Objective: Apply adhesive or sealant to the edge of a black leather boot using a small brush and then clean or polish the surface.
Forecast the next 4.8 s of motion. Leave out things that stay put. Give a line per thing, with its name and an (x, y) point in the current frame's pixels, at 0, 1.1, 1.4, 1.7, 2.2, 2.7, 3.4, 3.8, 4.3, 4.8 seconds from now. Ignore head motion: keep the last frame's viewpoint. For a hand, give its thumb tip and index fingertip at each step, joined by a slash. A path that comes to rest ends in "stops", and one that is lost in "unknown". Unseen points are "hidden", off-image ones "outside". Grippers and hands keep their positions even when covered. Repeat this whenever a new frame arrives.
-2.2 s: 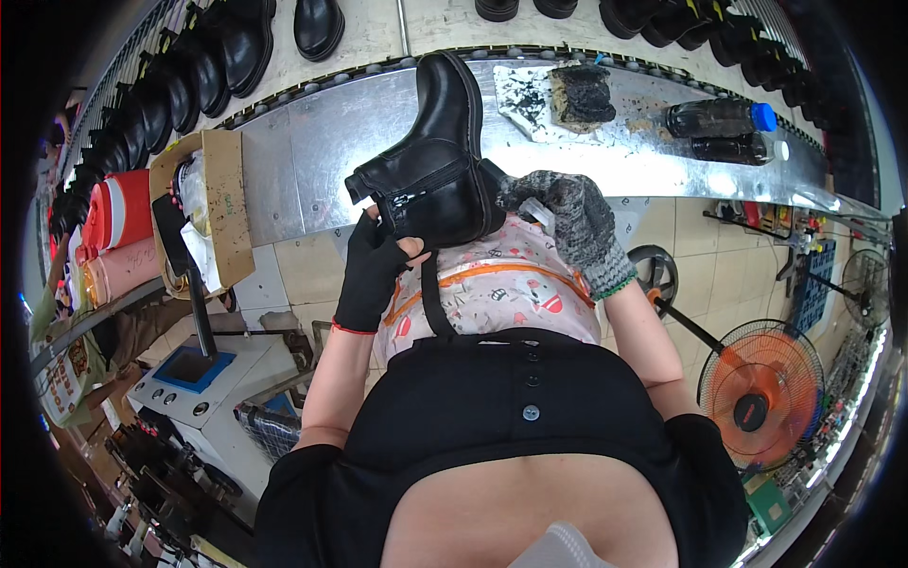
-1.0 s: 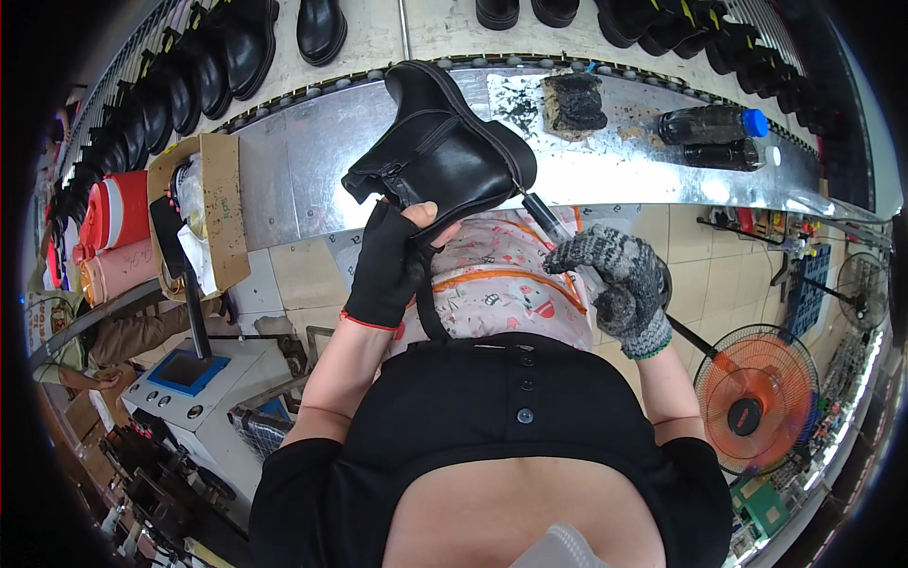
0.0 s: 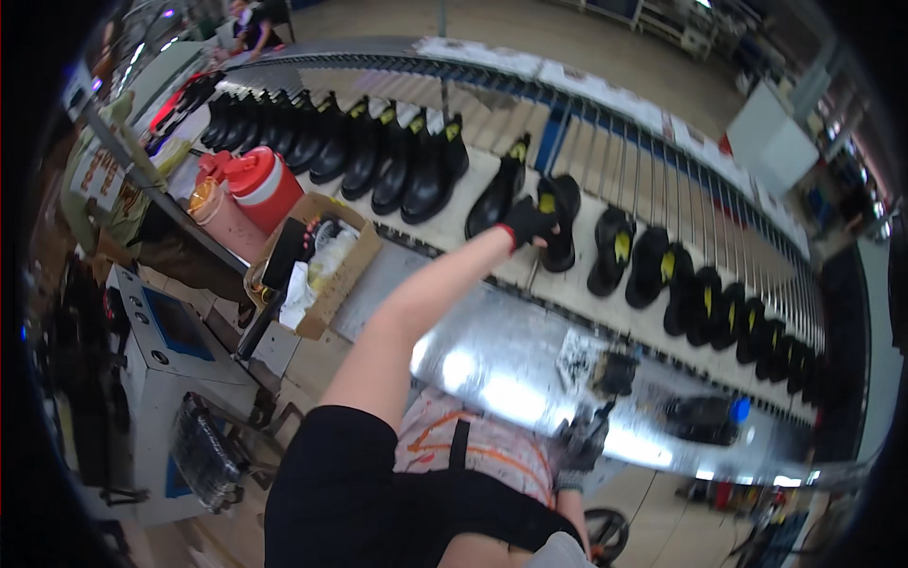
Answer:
black leather ankle boot: (559, 220) (575, 232) stops
black leather ankle boot: (498, 192) (516, 188) (501, 188) (489, 255) (497, 310) (482, 332) (493, 320) (512, 338) (534, 346) (536, 349)
syringe-style applicator: (599, 420) (604, 429) (604, 419) (604, 414) (598, 422) (589, 419) (601, 411) (600, 412) (594, 366) (584, 364)
left hand: (560, 219)/(545, 206) (518, 228)/(490, 195) (510, 222)/(480, 196) (492, 297)/(470, 266) (485, 354)/(469, 319) (528, 248)/(537, 280) (475, 233)/(487, 289) (479, 259)/(484, 318) (511, 271)/(506, 331) (514, 274)/(505, 337)
right hand: (582, 421)/(593, 411) (570, 427)/(580, 416) (575, 422)/(585, 411) (588, 412)/(585, 412) (578, 428)/(600, 415) (574, 426)/(598, 408) (586, 431)/(585, 429) (591, 434)/(592, 423) (570, 427)/(586, 390) (560, 427)/(573, 386)

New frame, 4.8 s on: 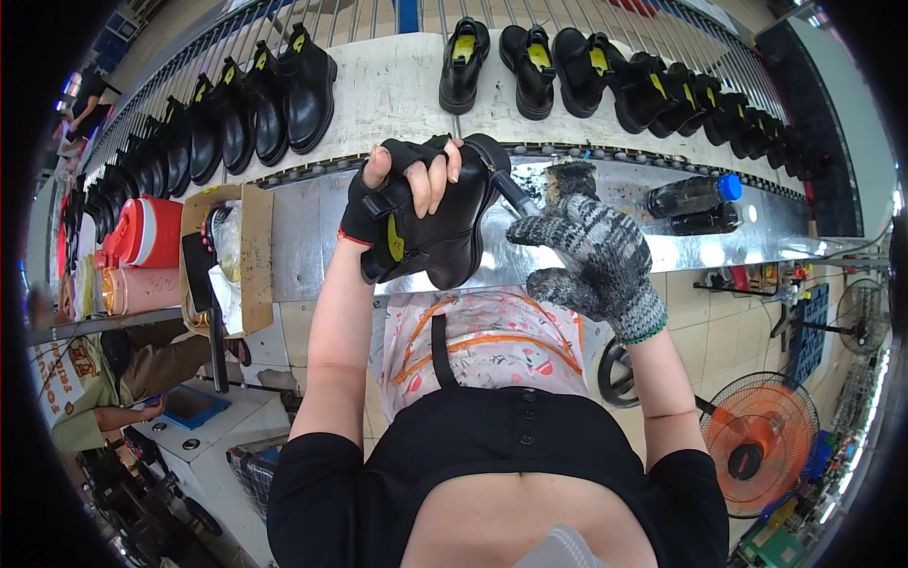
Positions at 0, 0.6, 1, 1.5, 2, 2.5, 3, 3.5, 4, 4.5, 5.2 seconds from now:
black leather ankle boot: (443, 213) (408, 201) (390, 193) (392, 190) (415, 186) (416, 196) (427, 228) (462, 247) (470, 248) (477, 231) (447, 167)
syringe-style applicator: (519, 202) (478, 196) (451, 210) (472, 230) (508, 250) (533, 247) (540, 241) (524, 253) (540, 287) (562, 295) (572, 249)
left hand: (371, 143)/(410, 217) (315, 129)/(363, 186) (289, 132)/(333, 174) (289, 128)/(338, 157) (312, 104)/(373, 113) (360, 131)/(348, 128) (396, 224)/(342, 213) (448, 301)/(419, 265) (467, 296)/(460, 264) (459, 263)/(466, 252) (405, 192)/(439, 183)
right hand: (529, 287)/(520, 232) (491, 262)/(477, 225) (468, 251)/(454, 232) (500, 256)/(489, 254) (559, 233)/(514, 252) (578, 221)/(536, 245) (559, 231)/(540, 242) (544, 267)/(530, 266) (564, 305)/(549, 303) (585, 350)/(568, 331) (556, 266)/(577, 237)

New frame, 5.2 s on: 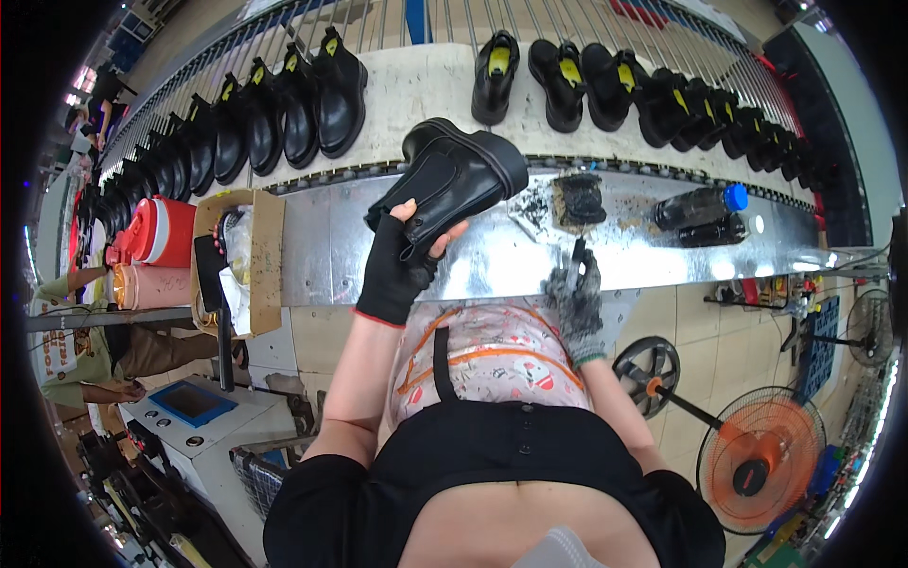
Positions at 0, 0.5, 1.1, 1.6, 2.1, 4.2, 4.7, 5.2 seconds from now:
black leather ankle boot: (448, 179) (413, 78) (442, 80) stops
black leather ankle boot: (340, 97) (340, 97) (340, 97) (340, 97) (340, 97) (408, 225) (404, 231) (400, 214)
syringe-style applicator: (576, 261) (579, 252) (583, 252) (586, 254) (579, 258) (538, 224) (593, 259) (604, 247)
left hand: (406, 203)/(441, 194) (422, 73)/(390, 70) (455, 218)/(436, 184) (459, 229)/(444, 198) (463, 231)/(448, 200) (424, 239)/(383, 217) (377, 120)/(420, 150) (308, 151)/(389, 188)
right hand: (560, 278)/(581, 248) (552, 264)/(564, 245) (560, 272)/(567, 254) (562, 267)/(568, 257) (552, 267)/(561, 264) (534, 236)/(555, 206) (582, 276)/(599, 251) (594, 277)/(595, 264)

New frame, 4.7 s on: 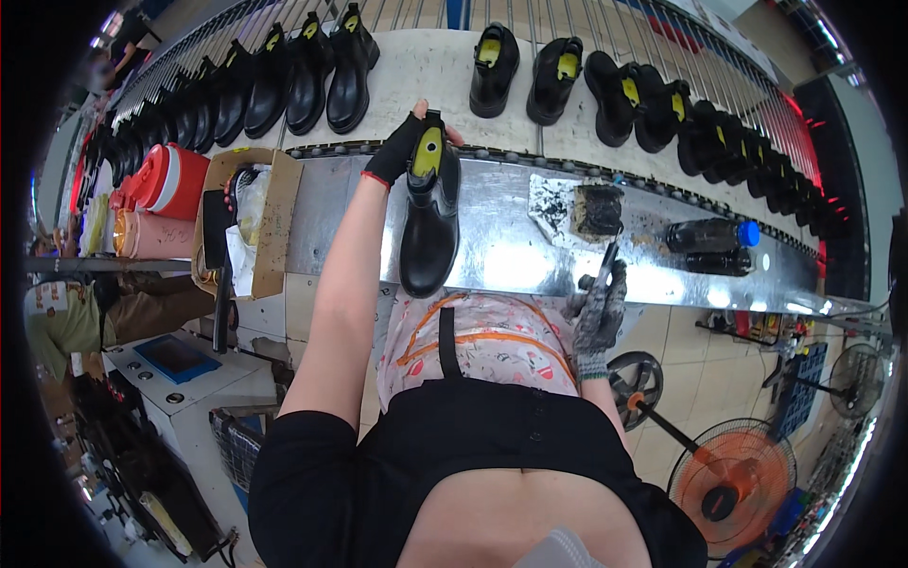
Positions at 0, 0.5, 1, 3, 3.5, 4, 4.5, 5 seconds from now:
black leather ankle boot: (431, 213) (450, 195) (491, 214) (432, 180) (436, 182) (445, 177) (445, 185) (466, 220)
syringe-style applicator: (606, 270) (619, 261) (588, 223) (499, 221) (515, 245) (531, 256) (558, 247) (563, 242)
left hand: (419, 98)/(455, 135) (356, 115)/(429, 167) (367, 179)/(458, 220) (319, 101)/(386, 128) (336, 83)/(392, 110) (360, 100)/(399, 104) (405, 134)/(380, 118) (455, 233)/(400, 209)
right hand: (593, 284)/(612, 263) (605, 287)/(608, 275) (602, 275)/(600, 248) (520, 246)/(505, 246) (545, 244)/(517, 254) (577, 240)/(532, 252) (602, 229)/(566, 240) (564, 249)/(578, 230)

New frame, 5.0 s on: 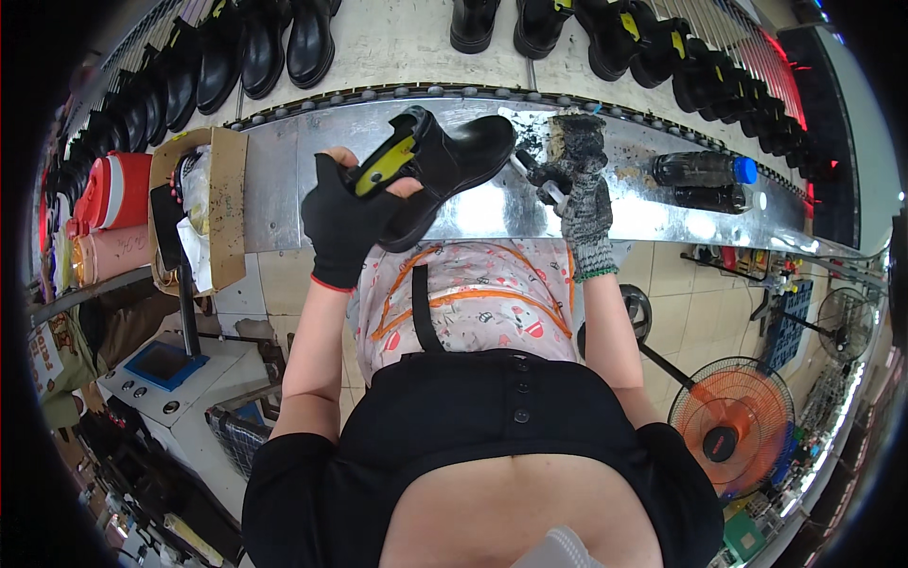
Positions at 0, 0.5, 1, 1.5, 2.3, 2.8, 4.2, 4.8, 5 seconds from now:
black leather ankle boot: (426, 168) (451, 180) (449, 186) (451, 190) (461, 173) (437, 130) (459, 0) stops
black leather ankle boot: (311, 40) (311, 40) (311, 40) (311, 40) (311, 40) (311, 40) (304, 15) (386, 93) (426, 133)
syringe-style applicator: (541, 179) (535, 184) (510, 196) (516, 232) (552, 249) (599, 196) (564, 203) (564, 192) (562, 210)
left hand: (416, 183)/(350, 164) (434, 225)/(390, 192) (420, 247)/(387, 208) (430, 262)/(420, 225) (440, 224)/(449, 199) (401, 166)/(424, 146) (331, 30)/(309, 16) (384, 158)/(341, 115) (419, 194)/(382, 152)
right hand: (543, 186)/(557, 165) (548, 178)/(528, 185) (524, 212)/(514, 209) (551, 233)/(530, 238) (570, 310)/(556, 292) (580, 226)/(606, 197) (544, 218)/(555, 204) (548, 207)/(548, 199) (538, 223)/(562, 195)

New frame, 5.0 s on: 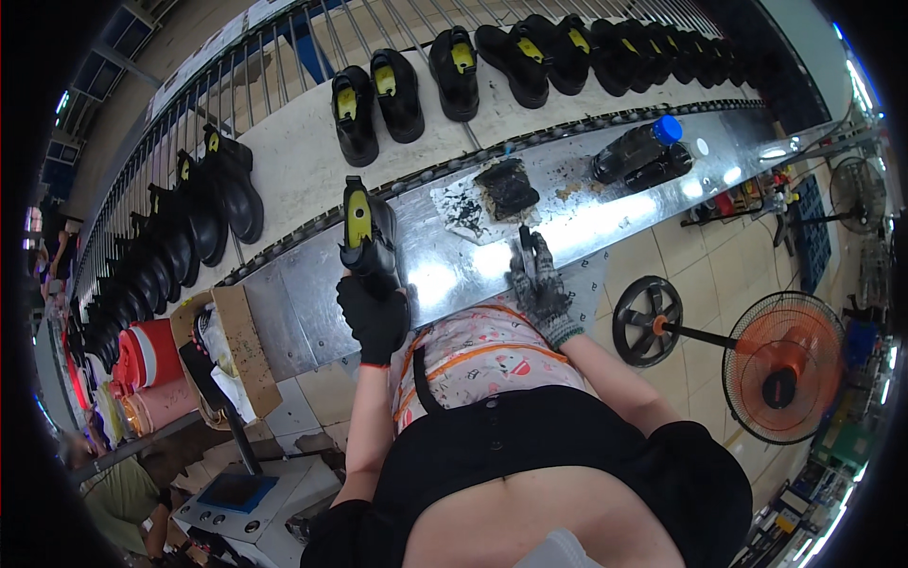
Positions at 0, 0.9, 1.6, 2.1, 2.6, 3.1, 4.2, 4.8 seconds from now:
black leather ankle boot: (369, 248) (349, 267) (339, 292) (339, 293) (329, 280) (320, 271) (358, 239) (359, 254)
syringe-style applicator: (526, 251) (523, 236) (448, 231) (434, 237) (414, 238) (386, 259) (465, 270) (482, 253)
left hand: (398, 291)/(353, 268) (260, 215)/(315, 251) (287, 240)/(351, 276) (287, 245)/(356, 277) (255, 235)/(320, 266) (230, 241)/(280, 261) (248, 205)/(294, 197) (292, 230)/(266, 231)
right hand: (511, 272)/(520, 238) (528, 270)/(537, 235) (480, 304)/(466, 258) (469, 315)/(449, 260) (449, 283)/(437, 265) (416, 281)/(406, 279) (499, 238)/(470, 266) (510, 217)/(481, 244)

